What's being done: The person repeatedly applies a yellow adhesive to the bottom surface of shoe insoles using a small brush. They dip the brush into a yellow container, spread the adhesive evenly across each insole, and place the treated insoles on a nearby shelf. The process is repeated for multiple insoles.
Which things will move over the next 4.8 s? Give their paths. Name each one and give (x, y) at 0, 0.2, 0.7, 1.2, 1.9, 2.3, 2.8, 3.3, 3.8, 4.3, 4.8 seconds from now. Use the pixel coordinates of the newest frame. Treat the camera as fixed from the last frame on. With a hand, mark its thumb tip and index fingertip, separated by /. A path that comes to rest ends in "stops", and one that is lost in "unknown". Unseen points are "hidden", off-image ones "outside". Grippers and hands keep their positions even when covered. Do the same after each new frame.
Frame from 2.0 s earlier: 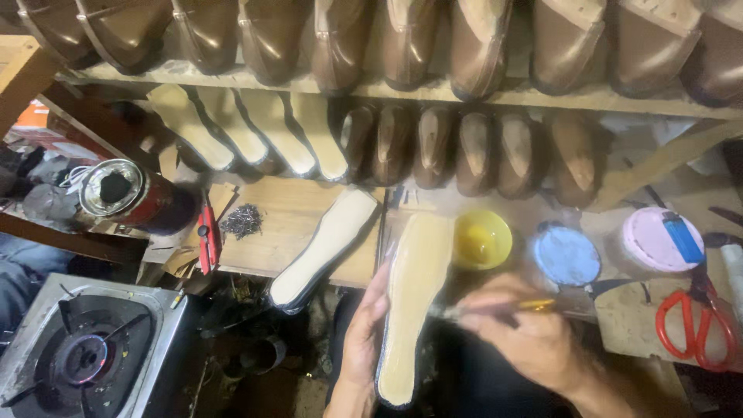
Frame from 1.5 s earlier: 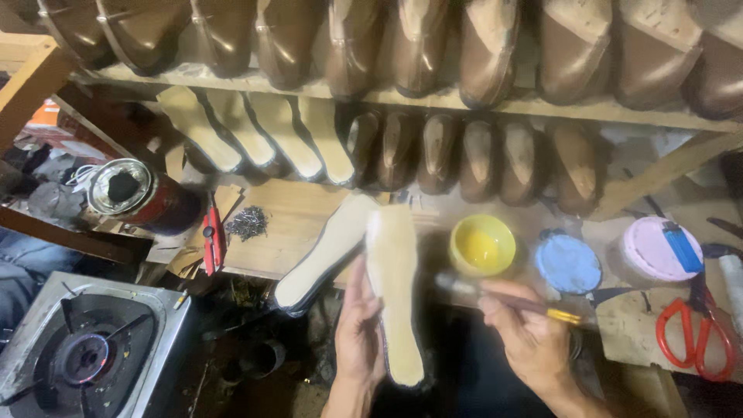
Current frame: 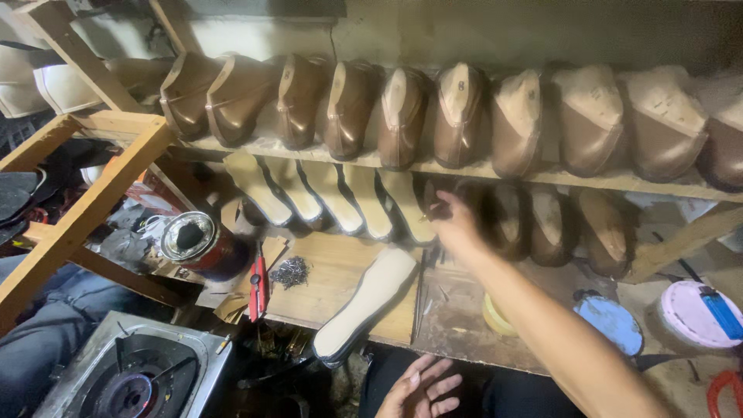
small glue brush with yellow-tipped handle: (442, 206) (449, 211) (497, 282) (521, 381) (515, 397) (520, 384) (569, 326) (527, 303) (574, 304) (528, 334) (506, 363)
stack of beige insoles: (365, 304) (365, 304) (373, 294) (392, 301) (352, 305) (451, 392) (432, 395) (468, 396) (457, 386) (465, 391) (459, 383)
beige insole: hidden hidden hidden hidden hidden hidden (439, 396) (478, 399) (468, 389) (477, 395) (471, 388)
left hand: (416, 367)/(437, 345) (416, 370)/(438, 347) (367, 325)/(353, 299) (388, 334)/(363, 323) (387, 327)/(373, 306) outside/(427, 396) outside/(442, 395) (469, 413)/(476, 391) (458, 395)/(466, 378) (455, 404)/(478, 393) (433, 374)/(482, 388)
right hand: (430, 226)/(437, 189) (435, 231)/(440, 194) (489, 297)/(485, 263) (510, 399)/(511, 363) (501, 410)/(503, 372) outside/(507, 374) (551, 325)/(535, 331) (515, 303)/(519, 300) (562, 299)/(562, 313) (507, 344)/(512, 333) (494, 382)/(493, 375)

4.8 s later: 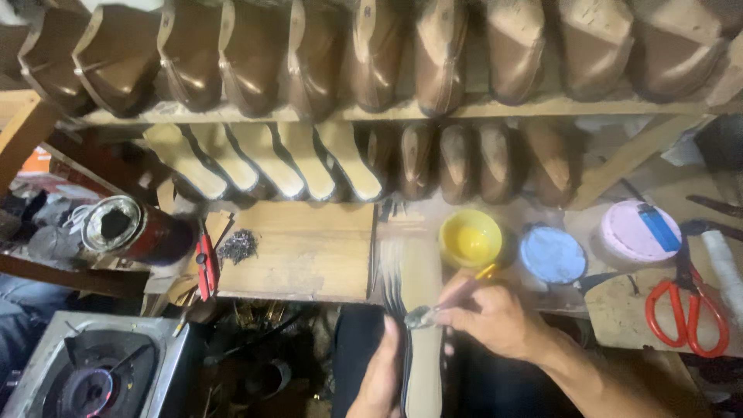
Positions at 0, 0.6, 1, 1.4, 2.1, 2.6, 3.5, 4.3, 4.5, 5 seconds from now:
small glue brush with yellow-tipped handle: (453, 297) (445, 378) (500, 233) (496, 217) (497, 232) (456, 357) (461, 301) (483, 302) (518, 250) (478, 320)
stack of beige insoles: (412, 323) (378, 302) (379, 320) (393, 326) (424, 330) (406, 320) (412, 323) (394, 311) (411, 324) (354, 290)
beige insole: (424, 325) (388, 302) (388, 321) (402, 328) (435, 331) (416, 321) (423, 325) (408, 311) (423, 325) (375, 290)
left hand: (385, 319)/(435, 324) (370, 293)/(406, 292) (370, 310)/(402, 313) (387, 325)/(406, 317) (414, 338)/(432, 325) (396, 316)/(419, 308) (405, 329)/(421, 312) (389, 308)/(408, 298) (401, 326)/(420, 309) (361, 298)/(370, 276)
right hand: (442, 317)/(442, 311) (441, 380)/(442, 372) (485, 248)/(491, 242) (479, 231)/(509, 241) (480, 251)/(480, 242) (442, 379)/(446, 366) (440, 322)/(439, 309) (460, 317)/(456, 304) (485, 266)/(483, 252) (460, 324)/(460, 293)

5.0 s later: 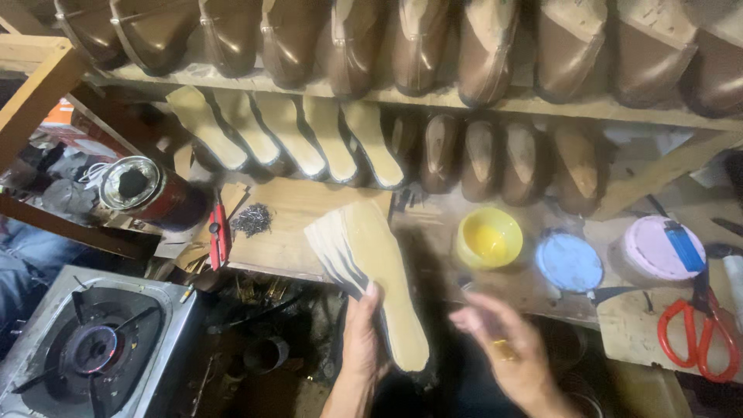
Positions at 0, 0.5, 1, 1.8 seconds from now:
small glue brush with yellow-tipped handle: (488, 324) (433, 313) (483, 256) (460, 169)
stack of beige insoles: (366, 280) (326, 268) (326, 281) (343, 298)
beige insole: (387, 282) (381, 271) (415, 217) (420, 149)
left hand: (373, 288)/(382, 268) (378, 281)/(354, 261) (345, 283)/(339, 266) (359, 304)/(356, 287)
right hand: (469, 326)/(471, 294) (430, 353)/(440, 281) (469, 287)/(481, 227) (444, 185)/(457, 140)

